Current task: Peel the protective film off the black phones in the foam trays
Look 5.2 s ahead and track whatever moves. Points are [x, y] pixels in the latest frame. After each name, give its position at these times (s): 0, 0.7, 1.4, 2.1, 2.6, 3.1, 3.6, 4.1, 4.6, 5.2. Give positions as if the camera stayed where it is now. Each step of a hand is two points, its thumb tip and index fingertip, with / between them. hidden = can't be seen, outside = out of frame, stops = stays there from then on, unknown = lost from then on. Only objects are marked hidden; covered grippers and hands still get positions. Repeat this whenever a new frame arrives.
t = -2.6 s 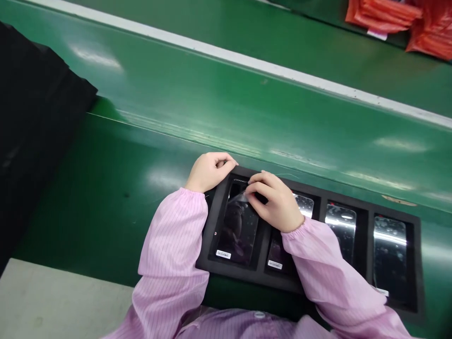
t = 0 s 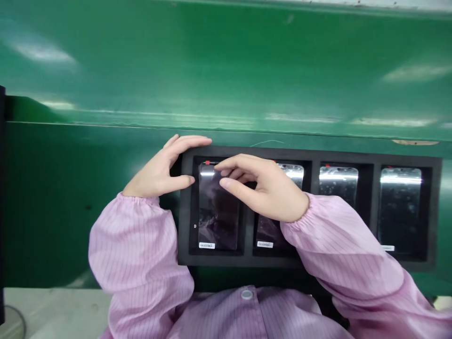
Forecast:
clear protective film with white label: [218, 207] [195, 207] [194, 204] [215, 210] [218, 216] stops
clear protective film with white label: [279, 209] [279, 209] [279, 209] [279, 209] [279, 209] [279, 209] [276, 214] [284, 216] [293, 224] [280, 219]
left hand: [199, 177]/[211, 142] [209, 183]/[214, 140] [211, 181]/[217, 142] [208, 182]/[216, 141] [203, 151]/[206, 138] [198, 142]/[201, 139] [198, 142]/[202, 138] [199, 143]/[203, 138] [200, 144]/[202, 139] [197, 147]/[198, 138]
right hand: [221, 181]/[215, 171] [212, 181]/[202, 170] [215, 178]/[206, 162] [230, 178]/[226, 144] [293, 181]/[284, 173] [277, 180]/[275, 168] [275, 180]/[269, 175] [311, 182]/[308, 188] [316, 181]/[314, 187] [302, 190]/[296, 190]

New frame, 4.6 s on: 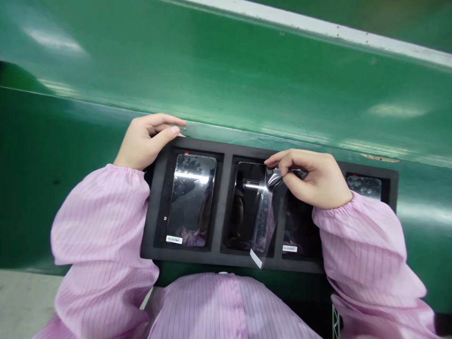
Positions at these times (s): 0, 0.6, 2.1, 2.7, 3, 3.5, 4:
clear protective film with white label: [264, 218] [252, 211] [238, 211] [231, 200] [244, 204] [250, 211] [250, 211]
left hand: [181, 128]/[186, 125] [179, 131]/[183, 125] [178, 134]/[182, 126] [180, 135]/[182, 128] [180, 137]/[182, 129] [179, 136]/[178, 129] [179, 135]/[177, 128]
right hand: [286, 175]/[283, 180] [271, 181]/[265, 179] [245, 194]/[227, 181] [238, 221]/[222, 192] [255, 220]/[245, 190] [307, 180]/[309, 176] [303, 182]/[297, 178]

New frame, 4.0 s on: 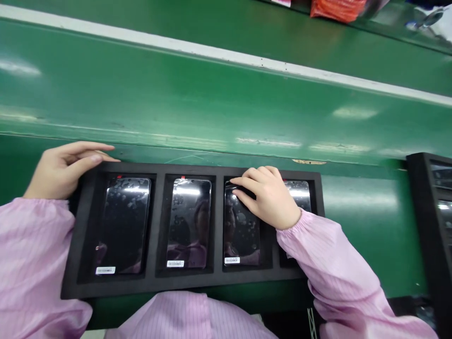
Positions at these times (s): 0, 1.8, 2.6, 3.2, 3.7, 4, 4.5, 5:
clear protective film with white label: [242, 223] [239, 229] [200, 219] stops
clear protective film with white label: [297, 219] [297, 219] [297, 219] [297, 219] [297, 219] [297, 219] [262, 216] [266, 217]
left hand: [108, 157]/[113, 149] [101, 163]/[108, 146] [62, 159]/[63, 145] [204, 167]/[207, 152] [205, 170]/[206, 154] stops
right hand: [235, 189]/[233, 185] [238, 195]/[233, 186] [270, 180]/[259, 176] [257, 179]/[257, 174] [266, 176]/[260, 174] [261, 180]/[254, 172] [261, 182]/[254, 183] [280, 186]/[286, 189]

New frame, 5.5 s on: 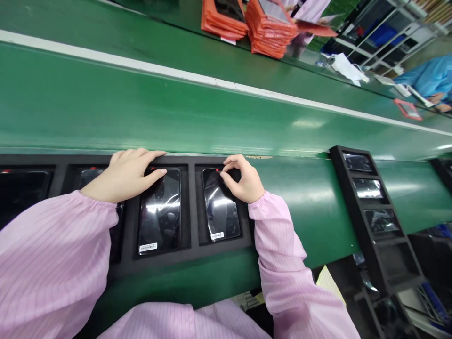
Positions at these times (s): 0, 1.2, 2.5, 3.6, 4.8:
black phone: [92, 212] [92, 212] [96, 210] [104, 204] [104, 204]
black phone: [222, 204] [221, 204] [216, 201] [216, 197] [216, 197]
left hand: [164, 167]/[163, 153] [176, 177]/[173, 153] [118, 204]/[123, 180] [41, 217]/[67, 186] [26, 246]/outside
right hand: [225, 174]/[226, 167] [222, 180]/[223, 160] [230, 194]/[228, 178] [229, 176]/[241, 157] [225, 172]/[242, 157]

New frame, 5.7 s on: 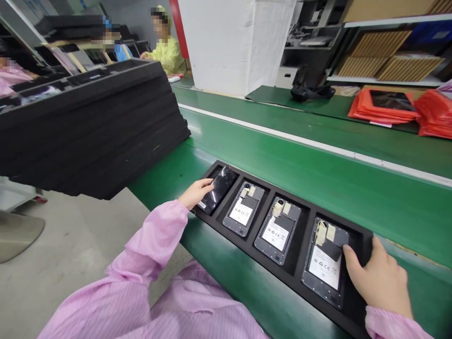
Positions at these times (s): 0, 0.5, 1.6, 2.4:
left hand: [214, 186]/[218, 181] [214, 186]/[218, 181] [218, 197]/[212, 189] [207, 190]/[211, 185]
right hand: [348, 241]/[375, 240] [347, 241]/[375, 240] [347, 242]/[375, 241] [351, 245]/[372, 250]

